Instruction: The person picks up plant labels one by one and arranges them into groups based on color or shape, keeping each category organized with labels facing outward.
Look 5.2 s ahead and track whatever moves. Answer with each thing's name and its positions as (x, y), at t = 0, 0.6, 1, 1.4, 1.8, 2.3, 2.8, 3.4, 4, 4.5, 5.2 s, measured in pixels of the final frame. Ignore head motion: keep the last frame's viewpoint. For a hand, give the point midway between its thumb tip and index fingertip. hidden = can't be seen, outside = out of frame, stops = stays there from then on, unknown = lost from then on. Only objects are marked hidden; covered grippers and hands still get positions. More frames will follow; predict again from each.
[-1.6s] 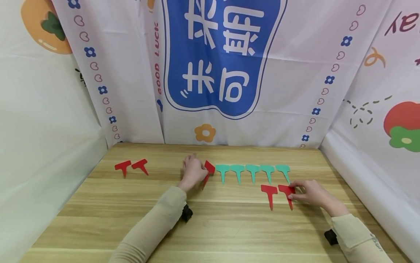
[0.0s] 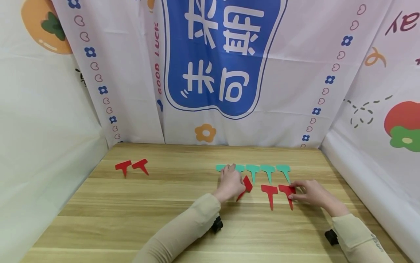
red T-shaped plant label: (247, 186) (250, 188) (250, 188) (252, 189) stops
left hand: (233, 188) (236, 190) (238, 190) (239, 191) (240, 191) (242, 192) (242, 191) (224, 172) (205, 166) (185, 162) (158, 161)

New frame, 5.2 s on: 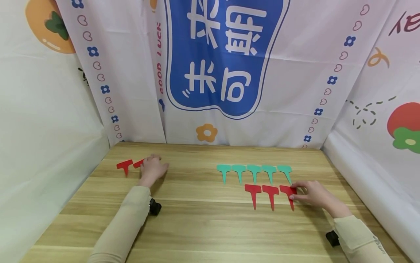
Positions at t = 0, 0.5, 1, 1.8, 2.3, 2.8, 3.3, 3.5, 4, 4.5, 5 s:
red T-shaped plant label: (138, 164) (138, 164) (138, 164) (146, 163) (147, 162) stops
left hand: (160, 160) (143, 165) (135, 165) (136, 165) (136, 163) (136, 164) (137, 165) (137, 165) stops

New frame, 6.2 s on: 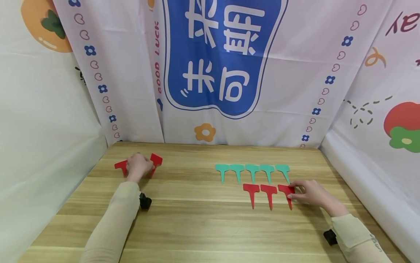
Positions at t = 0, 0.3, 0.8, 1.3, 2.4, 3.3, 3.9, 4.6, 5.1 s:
red T-shaped plant label: (156, 162) (160, 164) (172, 166) (186, 169) (214, 177) (230, 186) (232, 187) (234, 190) (235, 192)
left hand: (145, 165) (148, 167) (162, 169) (176, 174) (203, 182) (216, 189) (218, 191) (220, 192) (220, 193)

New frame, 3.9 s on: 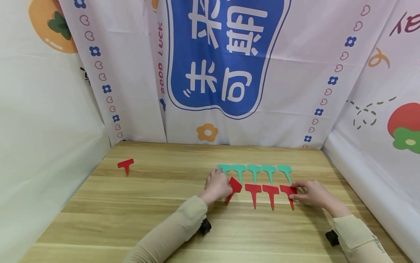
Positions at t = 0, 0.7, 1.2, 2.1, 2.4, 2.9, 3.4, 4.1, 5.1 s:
left hand: (220, 190) (222, 192) (222, 193) (224, 192) (215, 181) (196, 166) (174, 160) (146, 159) (119, 166)

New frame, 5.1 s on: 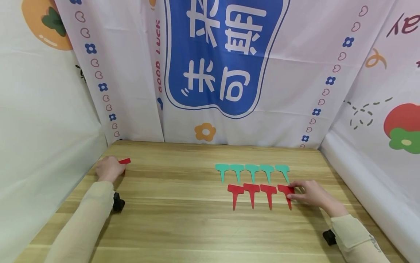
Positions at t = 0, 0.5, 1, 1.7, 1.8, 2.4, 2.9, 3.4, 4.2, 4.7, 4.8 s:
red T-shaped plant label: (124, 163) (124, 163) (126, 164) (126, 164) (126, 163) (126, 164) (126, 164) (126, 163) (129, 161) (136, 162) (139, 163)
left hand: (115, 166) (114, 165) (112, 164) (113, 165) (113, 165) (113, 166) (113, 166) (114, 167) (118, 166) (128, 166) (130, 166)

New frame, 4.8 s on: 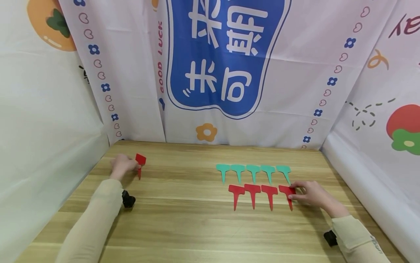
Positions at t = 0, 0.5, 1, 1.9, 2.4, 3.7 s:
red T-shaped plant label: (140, 162) (156, 165) (171, 169) (198, 179) (210, 183) (218, 191)
left hand: (132, 165) (147, 169) (163, 173) (188, 184) (201, 188) (206, 194)

